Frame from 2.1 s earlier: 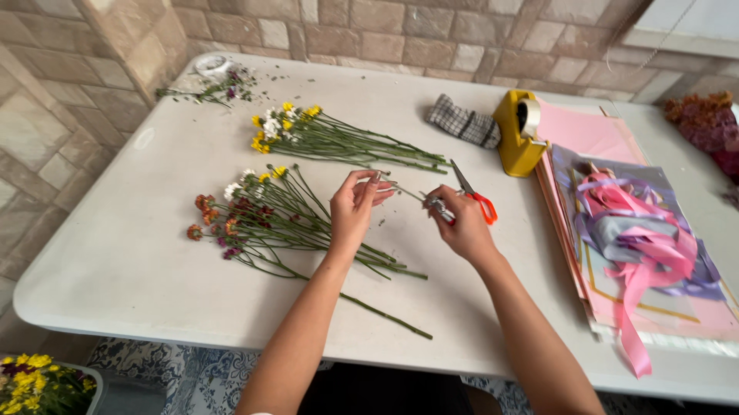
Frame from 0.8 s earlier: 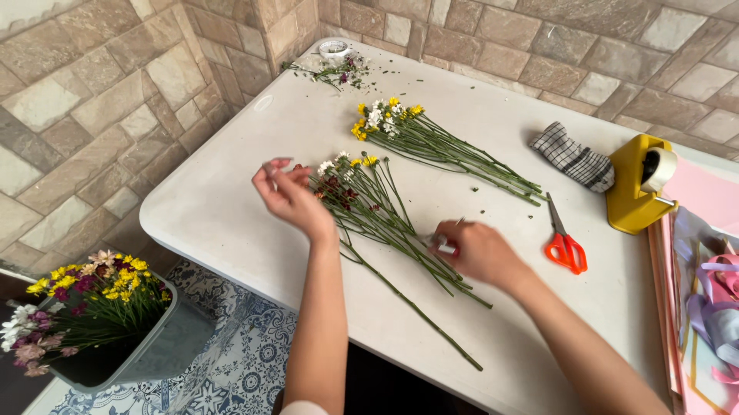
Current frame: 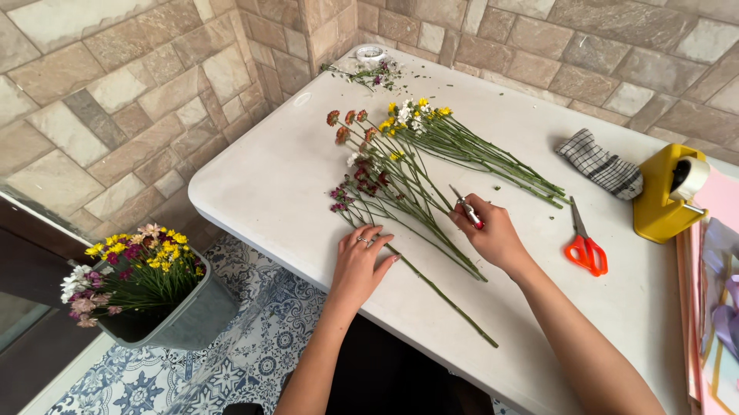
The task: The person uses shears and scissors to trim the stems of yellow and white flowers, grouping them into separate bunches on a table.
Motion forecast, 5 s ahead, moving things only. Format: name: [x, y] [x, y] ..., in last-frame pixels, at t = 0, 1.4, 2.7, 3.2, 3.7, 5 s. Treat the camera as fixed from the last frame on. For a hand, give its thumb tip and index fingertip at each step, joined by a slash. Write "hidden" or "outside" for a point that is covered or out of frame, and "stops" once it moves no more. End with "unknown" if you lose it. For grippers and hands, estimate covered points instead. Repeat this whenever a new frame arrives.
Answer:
red-handled pruning shears: [468, 211] [455, 220] [559, 185] [568, 190] [574, 172] [574, 177]
rust-orange flower stem: [406, 190] [368, 202] [549, 91] [580, 101] [624, 117] [648, 123]
left hand: [394, 258]/[393, 239] [381, 205]/[358, 181] [498, 177]/[486, 138] [512, 194]/[509, 156] [526, 215]/[529, 175] [532, 221]/[536, 180]
right hand: [456, 221]/[459, 217] [446, 230]/[453, 224] [546, 185]/[547, 202] [546, 184]/[556, 196] [572, 173]/[562, 188] [565, 174]/[562, 198]

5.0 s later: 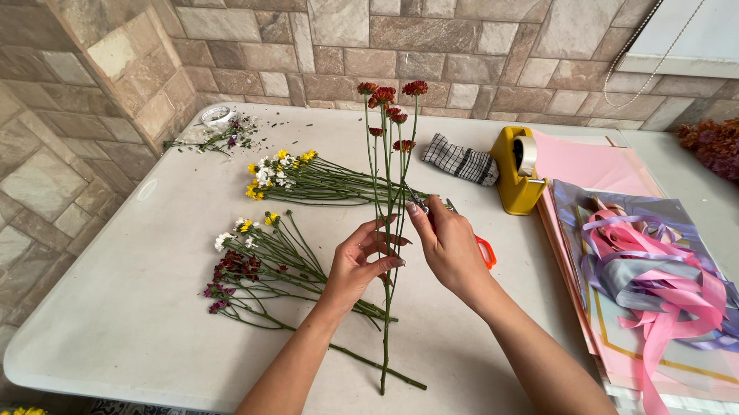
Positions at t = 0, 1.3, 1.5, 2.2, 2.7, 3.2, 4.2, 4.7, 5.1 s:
red-handled pruning shears: [423, 205] [423, 202] [443, 187] [402, 250] [396, 246] [395, 248] [405, 212] [405, 185] [405, 182]
rust-orange flower stem: [388, 225] [387, 227] [382, 222] [241, 210] [255, 213] [246, 214] [301, 189] [342, 178] [340, 174]
left hand: [404, 259]/[394, 217] [402, 259]/[393, 218] [397, 256]/[387, 215] [261, 204]/[232, 203] [255, 207]/[233, 213] [255, 206]/[220, 209] [305, 203]/[279, 192] [209, 217]/[190, 219] [192, 222]/[180, 222]
right hand: [412, 207]/[422, 226] [414, 207]/[428, 223] [439, 189]/[437, 210] [392, 242]/[386, 256] [381, 245]/[382, 252] [382, 234]/[380, 258] [399, 223]/[396, 209] [413, 191]/[410, 180] [404, 195]/[409, 181]

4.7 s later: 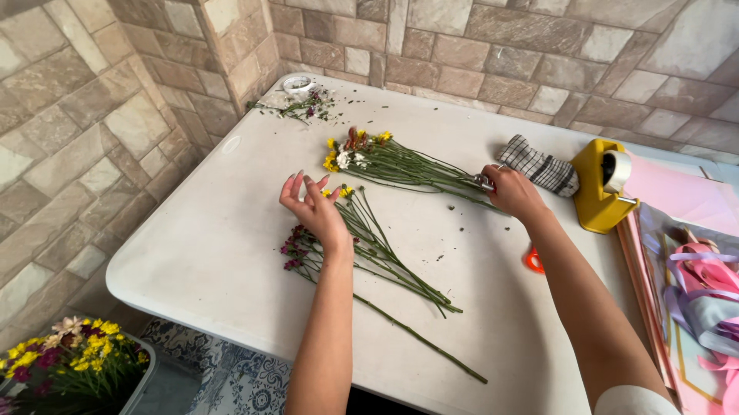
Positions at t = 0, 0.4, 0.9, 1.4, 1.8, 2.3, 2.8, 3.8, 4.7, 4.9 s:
red-handled pruning shears: [483, 182] [485, 179] [413, 268] [453, 245] [466, 235] [470, 233] [576, 218] [555, 247] [482, 273] [503, 254]
yellow flower sprig with buds: [376, 235] [376, 235] [376, 235] [398, 213] [418, 181] [408, 178] [385, 194] [411, 205] [436, 182] [463, 160]
left hand: [308, 180]/[289, 179] [293, 182]/[280, 180] [299, 184]/[283, 179] [342, 182]/[334, 174] [345, 185]/[338, 177] [447, 215]/[452, 197] [418, 190]/[417, 194] [448, 206]/[441, 212] [466, 226]/[459, 229] [451, 212]/[447, 214]
right hand: [490, 189]/[489, 178] [482, 192]/[488, 179] [413, 278]/[420, 268] [448, 250]/[448, 246] [455, 240]/[449, 242] [455, 233]/[456, 235] [577, 211]/[568, 207] [530, 245]/[528, 271] [469, 275]/[470, 270] [482, 254]/[486, 246]

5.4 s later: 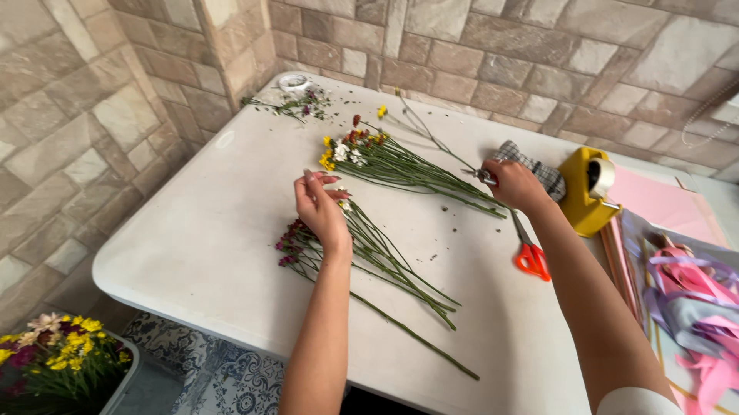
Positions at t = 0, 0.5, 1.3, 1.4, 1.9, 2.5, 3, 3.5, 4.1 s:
red-handled pruning shears: [485, 176] [479, 186] [430, 262] [438, 257] [454, 240] [454, 235] [465, 238] stops
yellow flower sprig with buds: [433, 138] [428, 163] hidden hidden hidden hidden hidden hidden hidden
yellow flower sprig with a bud: hidden hidden [378, 227] [386, 212] [403, 197] [402, 198] [421, 196] [406, 204] [410, 206]
white flower stem: [383, 256] [383, 256] [394, 245] [395, 226] [416, 221] [417, 227] [434, 220] [427, 224] [436, 220]
left hand: [309, 175]/[322, 176] [298, 177]/[312, 178] [275, 186]/[292, 184] [283, 183]/[299, 182] [397, 188]/[390, 178] [390, 190]/[385, 177] [400, 198]/[399, 179] [399, 198]/[399, 187] [403, 198]/[406, 185]
right hand: [487, 181]/[486, 172] [477, 198]/[477, 183] [423, 274]/[422, 269] [426, 264]/[427, 259] [432, 246]/[429, 247] [440, 237]/[437, 237] [455, 233]/[450, 237] [444, 240]/[440, 242] [452, 237]/[448, 240]

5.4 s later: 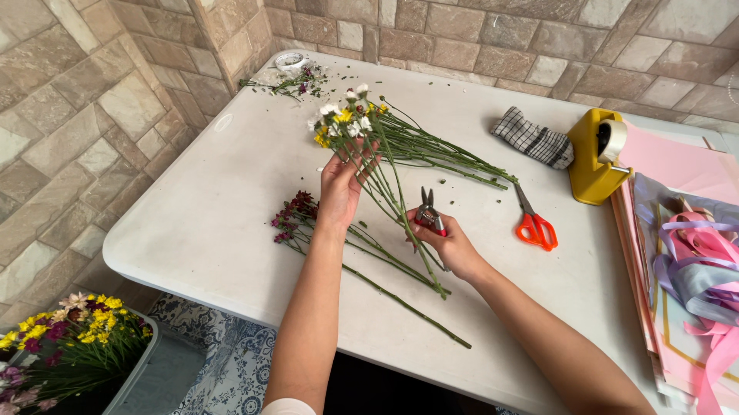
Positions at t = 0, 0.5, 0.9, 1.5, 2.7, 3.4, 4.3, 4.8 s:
red-handled pruning shears: [430, 218] [435, 219] [435, 216] [499, 186] [474, 191] [454, 216] [456, 213] [450, 211]
yellow flower sprig with a bud: [389, 184] [405, 162] [413, 163] [467, 136] [439, 157] [339, 149] [343, 149] [389, 165]
white flower stem: [393, 199] [420, 191] [420, 202] [389, 232] [401, 207] stops
left hand: [361, 153]/[362, 141] [396, 174]/[380, 139] [417, 203]/[400, 146] [388, 246]/[414, 168] [427, 182]/[391, 153] [357, 148]/[355, 145] [357, 146]/[354, 145] [414, 171]/[409, 167]
right hand: [412, 225]/[407, 216] [433, 223]/[426, 208] [444, 216]/[436, 201] [497, 186]/[497, 169] [451, 199]/[450, 190] [438, 212]/[436, 211] [435, 203]/[438, 230] [441, 214]/[444, 210]

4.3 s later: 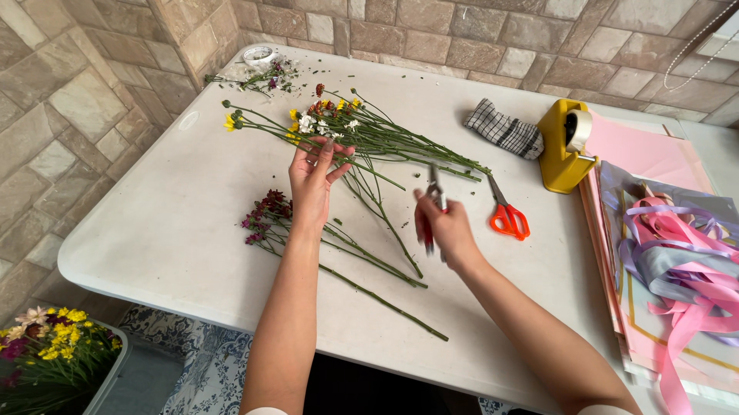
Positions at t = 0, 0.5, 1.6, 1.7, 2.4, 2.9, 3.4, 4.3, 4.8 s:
red-handled pruning shears: [433, 207] [427, 205] [438, 173] [440, 171] [433, 165] [404, 182] [406, 179] [375, 226] [388, 221]
yellow flower sprig with a bud: [314, 145] [362, 160] [385, 149] [382, 157] [377, 174] stops
white flower stem: [372, 203] [372, 203] [317, 164] [317, 165] [327, 156] [333, 156] [342, 153] [287, 151] [283, 153]
left hand: [329, 142]/[327, 141] [389, 166]/[383, 162] [334, 171]/[318, 148] [334, 172]/[318, 148] [347, 159]/[330, 120] [356, 163]/[337, 119] [361, 166]/[340, 117] [297, 142]/[277, 128] [295, 143]/[272, 130]
right hand: [411, 198]/[415, 225] [418, 208]/[421, 205] [437, 183]/[439, 172] [435, 182]/[440, 170] [416, 167]/[414, 173] [388, 186]/[395, 188] [392, 185]/[398, 193] [361, 232]/[357, 234] [371, 225]/[372, 226]

